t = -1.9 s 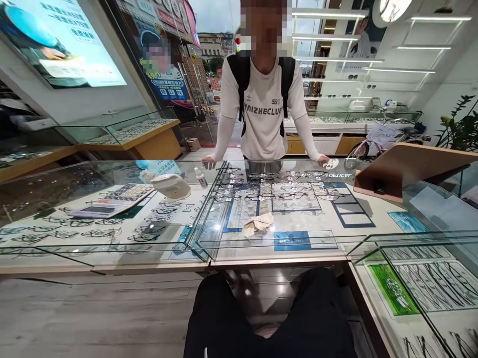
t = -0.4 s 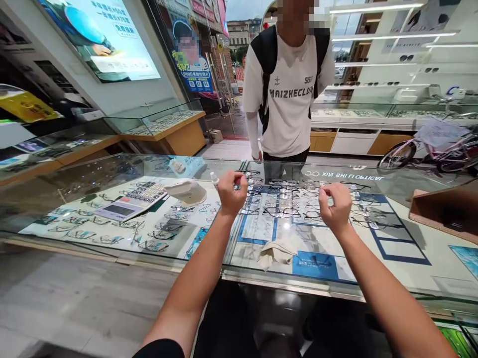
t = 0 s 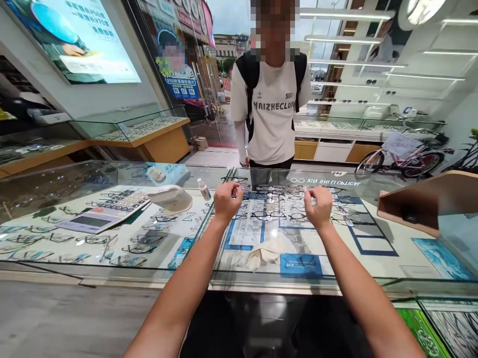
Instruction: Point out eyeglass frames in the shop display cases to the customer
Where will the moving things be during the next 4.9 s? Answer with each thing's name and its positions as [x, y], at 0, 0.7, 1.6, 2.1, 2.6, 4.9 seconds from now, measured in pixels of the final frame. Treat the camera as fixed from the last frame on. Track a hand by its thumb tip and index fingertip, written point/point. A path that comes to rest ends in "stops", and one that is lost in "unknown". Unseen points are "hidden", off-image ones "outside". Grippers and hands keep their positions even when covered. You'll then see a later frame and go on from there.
cream cleaning cloth: [265, 255] [265, 255] [270, 247] [466, 282] outside hidden
white drawer with leaflets: [288, 287] [288, 287] [285, 288] [285, 304] [289, 306] [289, 306]
left hand: [241, 186]/[241, 188] [242, 296]/[239, 300] [250, 292]/[246, 298] [266, 357]/[263, 350] [242, 308]/[236, 320] [233, 334]/[237, 296]
right hand: [308, 191]/[307, 195] [333, 313]/[329, 322] [275, 249]/[267, 244] [463, 285]/[453, 278] outside [353, 190]/[332, 197]

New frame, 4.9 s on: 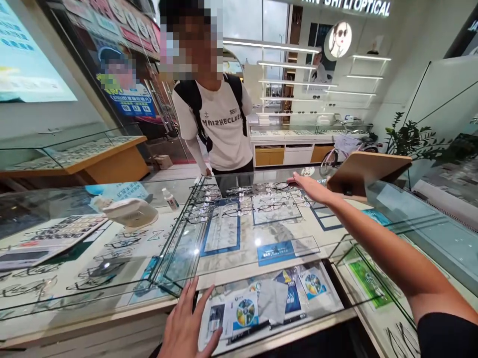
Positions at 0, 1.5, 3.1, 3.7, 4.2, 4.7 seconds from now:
thin-rimmed eyeglass frame: [288, 183] hidden hidden [316, 196] stops

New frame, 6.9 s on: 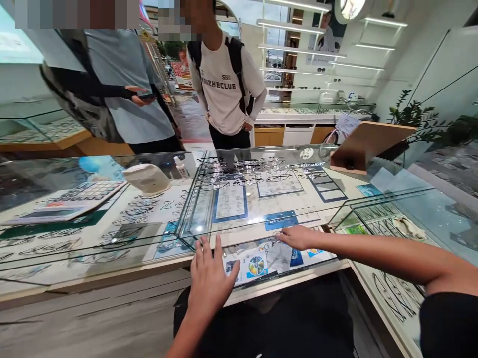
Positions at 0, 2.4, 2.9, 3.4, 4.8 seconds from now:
thin-rimmed eyeglass frame: [278, 235] hidden hidden [321, 178] [321, 178]

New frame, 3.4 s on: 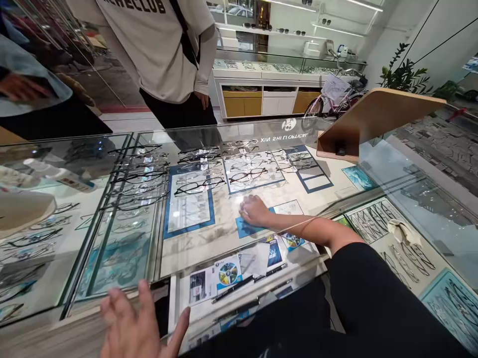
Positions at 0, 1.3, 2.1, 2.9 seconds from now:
right hand: [242, 214]/[243, 212] [276, 133]/[281, 145] unknown

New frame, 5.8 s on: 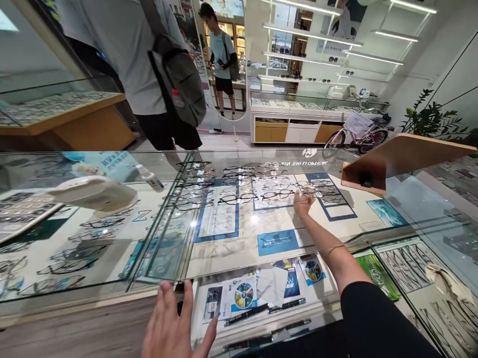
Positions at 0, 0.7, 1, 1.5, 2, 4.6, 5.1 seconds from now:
thin-rimmed eyeglass frame: hidden hidden hidden hidden [308, 175] [339, 207] [338, 206]
right hand: [288, 195]/[294, 191] [253, 304]/[248, 290] [321, 164]/[311, 178] [306, 164]/[308, 181] [308, 164]/[309, 179] [335, 201]/[340, 204] [341, 202]/[342, 205]

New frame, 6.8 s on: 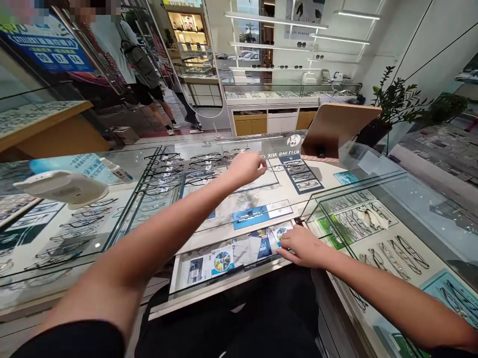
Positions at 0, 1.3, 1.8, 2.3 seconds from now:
thin-rimmed eyeglass frame: [263, 169] [280, 242] [266, 218] [283, 196]
left hand: [263, 170]/[263, 173] [278, 235]/[274, 239] [267, 216]/[267, 219] [286, 193]/[287, 195]
right hand: [277, 252]/[288, 254] [277, 261]/[286, 262] [275, 265]/[283, 263] [274, 263]/[283, 258]

